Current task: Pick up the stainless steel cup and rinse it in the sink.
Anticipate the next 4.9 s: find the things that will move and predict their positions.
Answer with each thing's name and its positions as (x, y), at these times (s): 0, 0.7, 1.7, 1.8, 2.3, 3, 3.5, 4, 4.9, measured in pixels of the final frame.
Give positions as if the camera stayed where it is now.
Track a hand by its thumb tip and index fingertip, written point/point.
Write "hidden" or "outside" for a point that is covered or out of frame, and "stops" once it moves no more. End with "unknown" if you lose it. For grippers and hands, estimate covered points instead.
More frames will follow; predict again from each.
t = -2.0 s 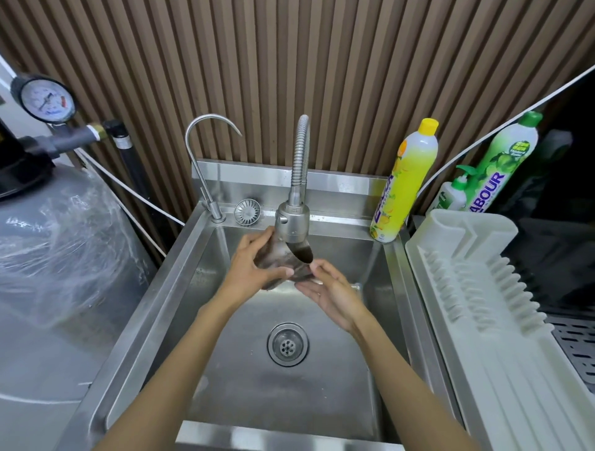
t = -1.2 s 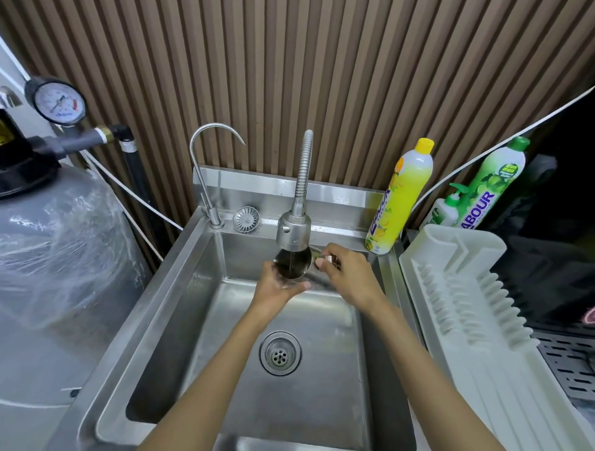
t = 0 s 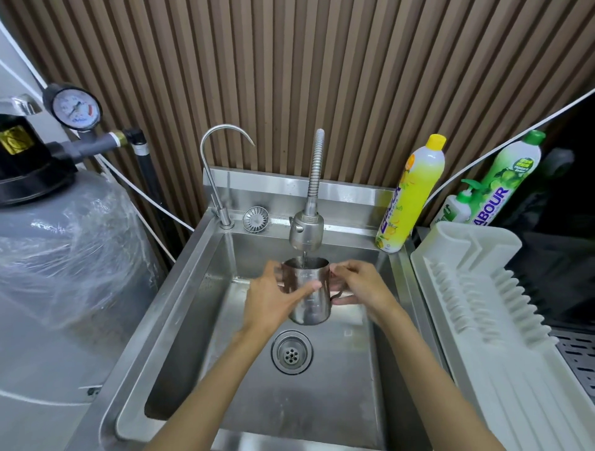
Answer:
stainless steel cup with handle: (308, 291) (300, 254) (313, 281) (309, 270) (298, 257) (302, 294) (312, 260) (290, 267) (316, 251)
left hand: (321, 281)/(289, 272) (309, 275)/(285, 239) (324, 282)/(303, 278) (330, 280)/(321, 271) (313, 272)/(283, 228) (316, 276)/(292, 276) (328, 279)/(301, 252) (312, 286)/(285, 244) (331, 275)/(307, 244)
right hand: (330, 265)/(326, 271) (330, 259)/(322, 250) (323, 258)/(322, 262) (324, 256)/(323, 256) (320, 273)/(312, 266) (327, 271)/(323, 280) (340, 255)/(335, 255) (313, 286)/(304, 285) (346, 249)/(340, 243)

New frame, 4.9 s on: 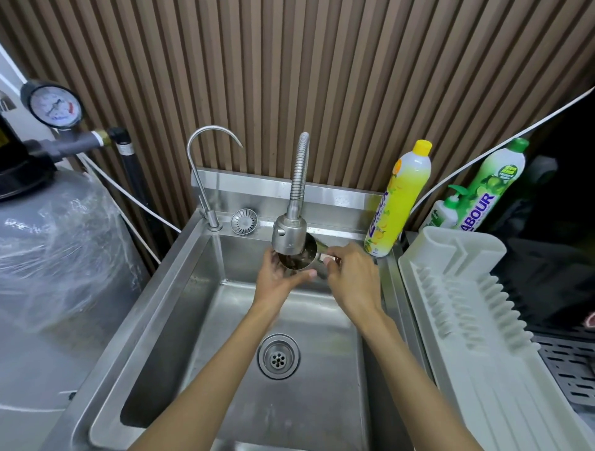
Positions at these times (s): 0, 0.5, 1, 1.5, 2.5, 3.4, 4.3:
stainless steel cup with handle: (300, 255) (275, 270) (305, 298) (294, 259) (310, 282) (276, 271) (290, 264)
left hand: (315, 279)/(292, 247) (297, 287)/(268, 242) (310, 281)/(288, 286) (311, 279)/(282, 252) (318, 292)/(300, 276) (293, 284)/(260, 241) (306, 282)/(275, 253)
right hand: (330, 253)/(325, 247) (298, 286)/(293, 283) (316, 263)/(318, 265) (322, 255)/(320, 252) (328, 264)/(327, 265) (299, 282)/(290, 281) (314, 256)/(313, 262)

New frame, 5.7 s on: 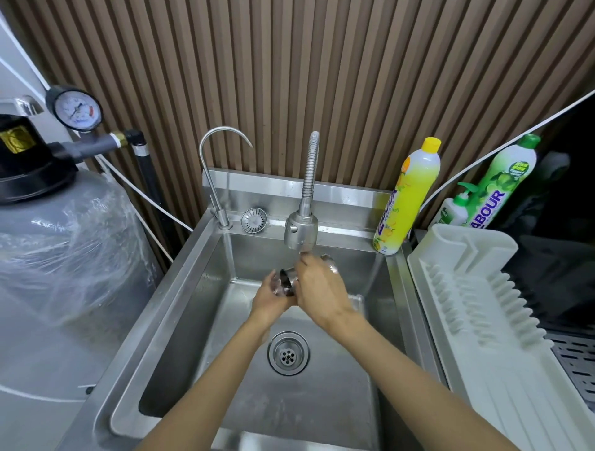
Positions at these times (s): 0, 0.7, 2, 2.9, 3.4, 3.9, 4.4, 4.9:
stainless steel cup with handle: (297, 278) (305, 259) (314, 302) (288, 258) (294, 288) (320, 294) (294, 262) (289, 272)
left hand: (302, 298)/(279, 270) (308, 285)/(297, 272) (321, 284)/(302, 293) (299, 274)/(268, 231) (314, 283)/(280, 258) (332, 286)/(309, 284) (320, 280)/(282, 245) (313, 280)/(273, 248)
right hand: (302, 278)/(299, 267) (311, 287)/(301, 280) (319, 265)/(335, 285) (311, 277)/(307, 277) (321, 283)/(313, 293) (326, 266)/(336, 271) (323, 272)/(319, 273) (316, 281)/(308, 287)

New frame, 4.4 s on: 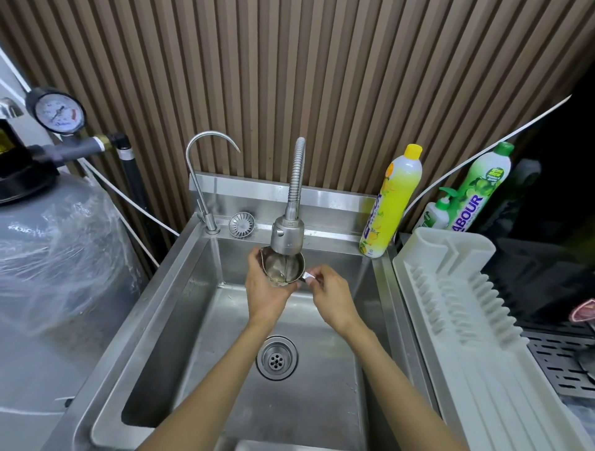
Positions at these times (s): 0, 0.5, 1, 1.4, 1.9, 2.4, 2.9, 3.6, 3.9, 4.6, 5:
stainless steel cup with handle: (282, 266) (277, 276) (307, 292) (282, 264) (279, 275) (305, 296) (286, 262) (288, 299) (304, 300) (279, 263) (283, 289)
left hand: (307, 283)/(270, 249) (300, 283)/(261, 252) (309, 273)/(287, 283) (306, 281)/(269, 252) (299, 288)/(267, 253) (316, 283)/(295, 286) (310, 276)/(273, 249) (313, 279)/(269, 273) (313, 278)/(282, 281) (303, 276)/(266, 241) (307, 269)/(268, 264)
right hand: (310, 275)/(307, 276) (303, 285)/(295, 290) (311, 255)/(323, 259) (312, 271)/(312, 273) (302, 290)/(294, 295) (313, 270)/(323, 278) (314, 272)/(312, 274) (315, 284)/(307, 293) (318, 268)/(326, 282) (307, 275)/(306, 275) (311, 272)/(303, 279)

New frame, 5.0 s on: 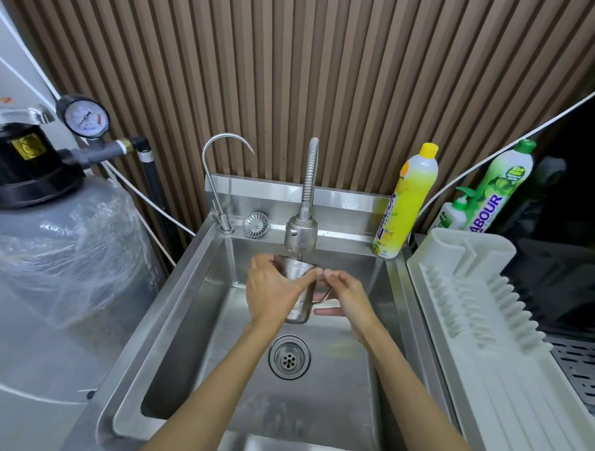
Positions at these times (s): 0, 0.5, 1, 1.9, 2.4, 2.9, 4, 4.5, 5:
stainless steel cup with handle: (297, 288) (318, 275) (297, 264) (308, 259) (294, 267) (315, 298) (293, 270) (305, 275) (288, 277)
left hand: (320, 268)/(282, 263) (325, 281)/(316, 272) (315, 276)/(282, 247) (323, 274)/(297, 259) (315, 276)/(283, 241) (321, 276)/(291, 280) (316, 272)/(278, 251) (323, 285)/(302, 277) (303, 288)/(288, 279)
right hand: (324, 271)/(316, 279) (336, 251)/(336, 257) (320, 273)/(317, 276) (334, 248)/(333, 254) (319, 273)/(312, 279) (322, 265)/(337, 285) (315, 271)/(310, 279) (317, 262)/(322, 264) (282, 273)/(292, 257)

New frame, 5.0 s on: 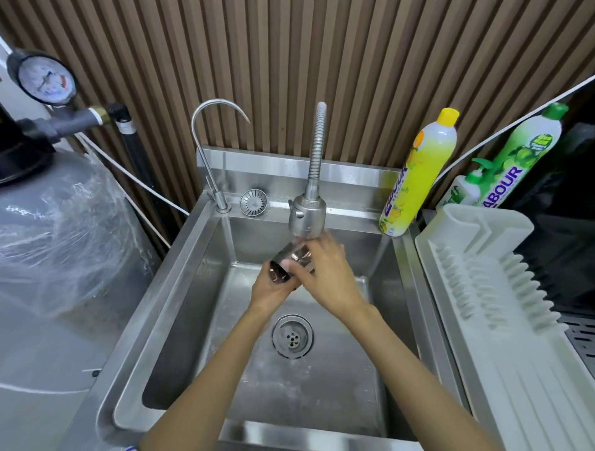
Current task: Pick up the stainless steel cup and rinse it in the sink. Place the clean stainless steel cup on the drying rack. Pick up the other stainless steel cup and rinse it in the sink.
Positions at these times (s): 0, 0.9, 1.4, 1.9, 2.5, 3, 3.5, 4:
stainless steel cup with handle: (292, 261) (301, 264) (442, 232) (501, 248) (498, 263) (487, 264) stops
left hand: (308, 272)/(291, 262) (296, 303)/(308, 276) (450, 249)/(429, 225) (508, 257)/(497, 235) (504, 275)/(489, 260) outside/(586, 249) outside outside
right hand: (286, 258)/(297, 239) (286, 278)/(317, 236) (431, 246)/(469, 220) (491, 255)/(525, 240) (485, 274)/(524, 256) (556, 299)/(563, 277) outside outside

